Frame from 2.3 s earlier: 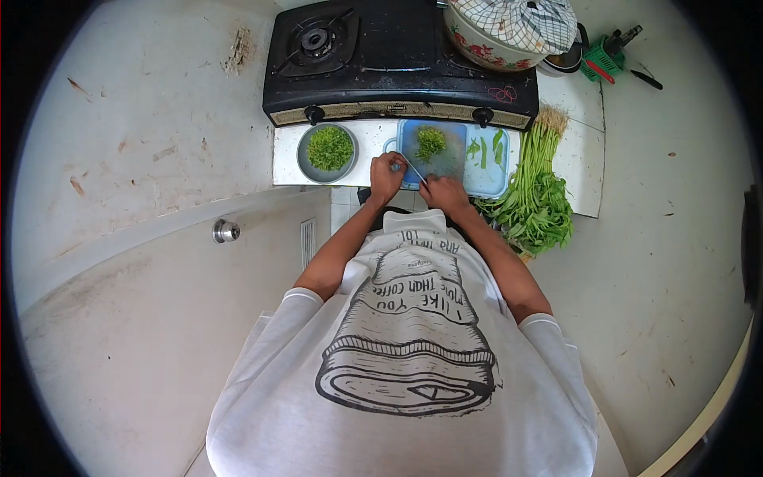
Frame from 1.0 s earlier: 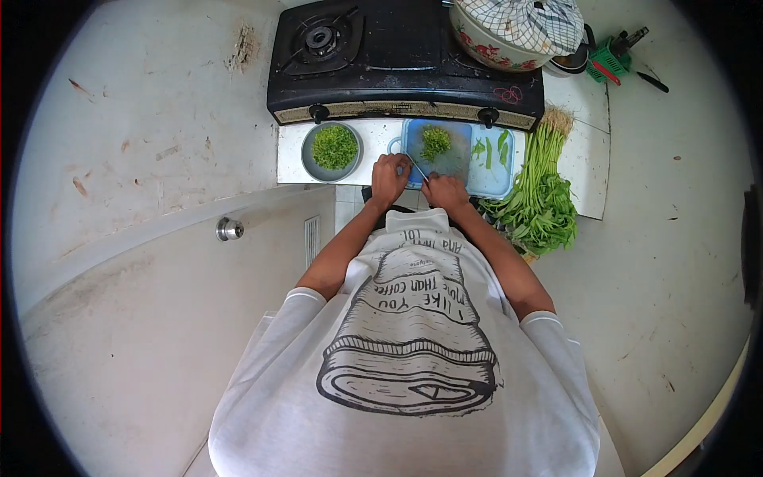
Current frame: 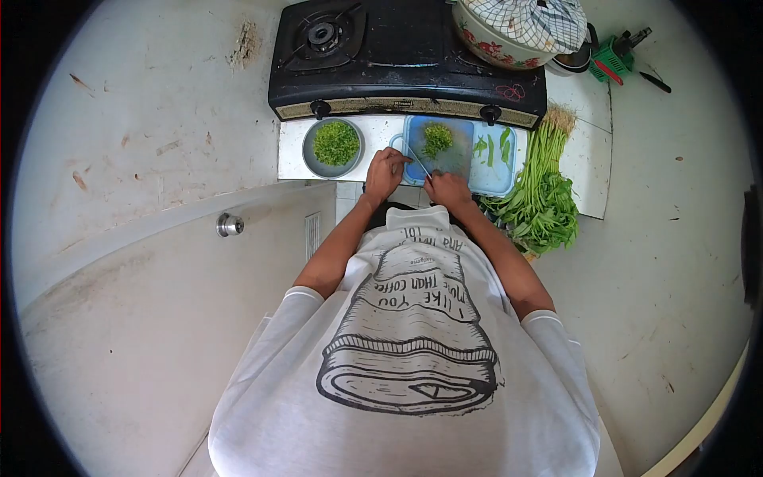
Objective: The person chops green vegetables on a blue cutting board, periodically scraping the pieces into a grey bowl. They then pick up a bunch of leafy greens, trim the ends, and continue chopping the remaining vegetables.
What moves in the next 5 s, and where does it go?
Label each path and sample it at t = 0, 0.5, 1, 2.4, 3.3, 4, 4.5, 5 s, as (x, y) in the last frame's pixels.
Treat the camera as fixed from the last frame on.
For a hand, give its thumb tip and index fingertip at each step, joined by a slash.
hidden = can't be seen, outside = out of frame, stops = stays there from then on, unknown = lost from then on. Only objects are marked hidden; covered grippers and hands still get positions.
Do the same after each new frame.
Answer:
left hand: (400, 166)/(409, 162) (408, 165)/(409, 161) (407, 166)/(408, 164) (412, 163)/(396, 159) (409, 162)/(398, 156) (409, 163)/(398, 158) (411, 162)/(398, 158) (402, 158)/(394, 150)

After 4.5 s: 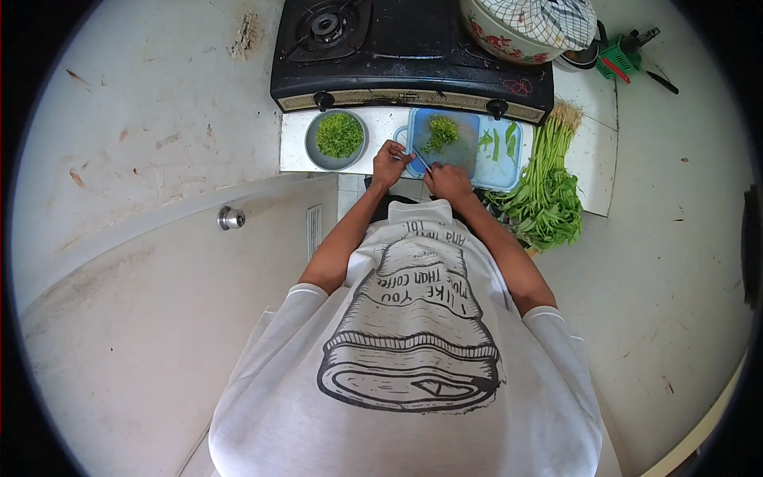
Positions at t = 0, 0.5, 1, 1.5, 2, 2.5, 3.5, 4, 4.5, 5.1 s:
kitchen knife with red handle: (427, 166) (436, 150) (446, 151) (455, 151) (447, 148) (447, 159) (455, 166) (452, 145) (462, 144) (463, 150)
left hand: (415, 155)/(403, 150) (407, 151)/(399, 143) (433, 159)/(441, 138) (413, 143)/(411, 123) (407, 167)/(402, 156) (419, 180)/(417, 166) (420, 164)/(421, 151) (402, 159)/(404, 149) (426, 144)/(426, 128) (429, 144)/(434, 125)
right hand: (426, 174)/(437, 175) (438, 163)/(451, 167) (452, 167)/(464, 167) (465, 165)/(475, 165) (461, 158)/(468, 153) (460, 170)/(468, 166) (468, 179)/(477, 178) (464, 155)/(473, 155) (469, 153)/(478, 153) (474, 163)/(484, 162)

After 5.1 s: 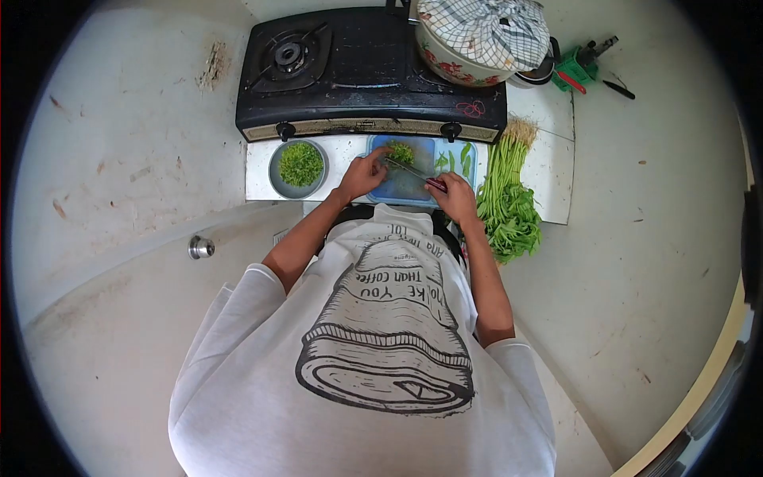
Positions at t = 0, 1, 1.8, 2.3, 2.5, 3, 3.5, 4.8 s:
kitchen knife with red handle: (418, 174) (482, 227) (485, 232) (485, 230) (485, 228) (485, 222) stops
flat green leaf strip: (452, 161) hidden hidden hidden hidden hidden (453, 180) hidden
left hand: (385, 170)/(390, 151) (465, 178)/(475, 175) (444, 179)/(450, 177) (446, 176)/(455, 177) (444, 179)/(451, 180) (453, 178)/(457, 178) (456, 170)/(457, 171) (457, 191)/(459, 192)
right hand: (429, 187)/(439, 185) (476, 241)/(474, 248) (479, 246)/(478, 251) (480, 242)/(477, 249) (480, 239)/(477, 247) (480, 234)/(478, 241) stops

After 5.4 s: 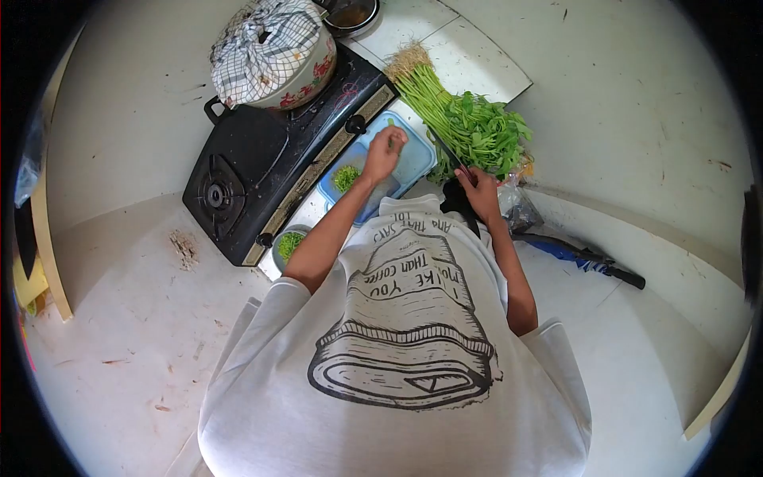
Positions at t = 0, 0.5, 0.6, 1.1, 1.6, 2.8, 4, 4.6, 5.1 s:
kitchen knife with red handle: (454, 159) (439, 133) (439, 122) (362, 120) (334, 146) (333, 179) (362, 200) stops
long green leaf with stem: hidden (371, 130) (372, 143) (370, 171) (357, 200) (354, 217) (345, 216) stops
left hand: (404, 142)/(405, 137) (357, 117)/(357, 114) (362, 128)/(363, 124) (366, 158)/(367, 154) (347, 181)/(351, 178) (348, 217)/(352, 210) (345, 214)/(345, 210) stops
right hand: (458, 173)/(466, 179) (445, 149)/(449, 156) (437, 148)/(443, 153) (369, 150)/(372, 149) (347, 171)/(350, 169) (350, 200)/(353, 196) (376, 202)/(382, 192) (371, 207)/(380, 196) (377, 206)/(388, 196)

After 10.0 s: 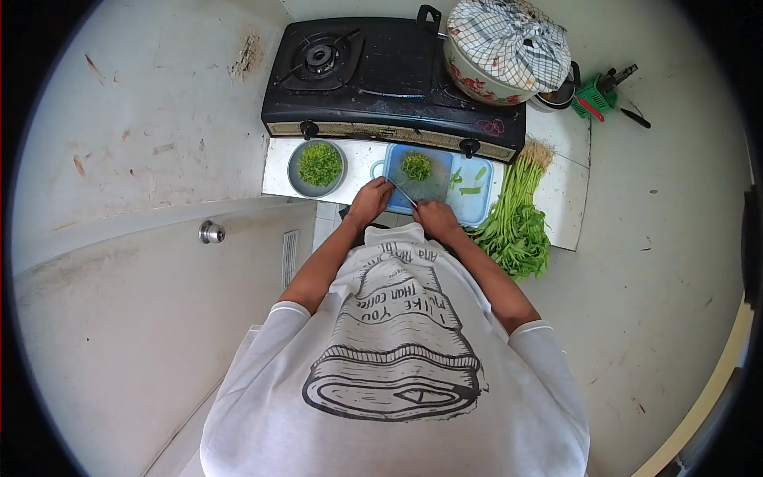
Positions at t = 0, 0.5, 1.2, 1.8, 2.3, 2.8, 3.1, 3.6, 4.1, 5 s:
kitchen knife with red handle: (409, 199) (409, 200) (410, 199) (409, 198) (408, 202) (411, 198) (412, 198) (412, 202) (413, 194) (412, 162)
right hand: (414, 211)/(424, 211) (415, 213)/(426, 212) (416, 212)/(426, 211) (416, 211)/(424, 211) (413, 213)/(422, 211) (417, 211)/(427, 210) (419, 210)/(428, 210) (417, 214)/(427, 213) (417, 209)/(427, 212) (420, 177)/(417, 206)

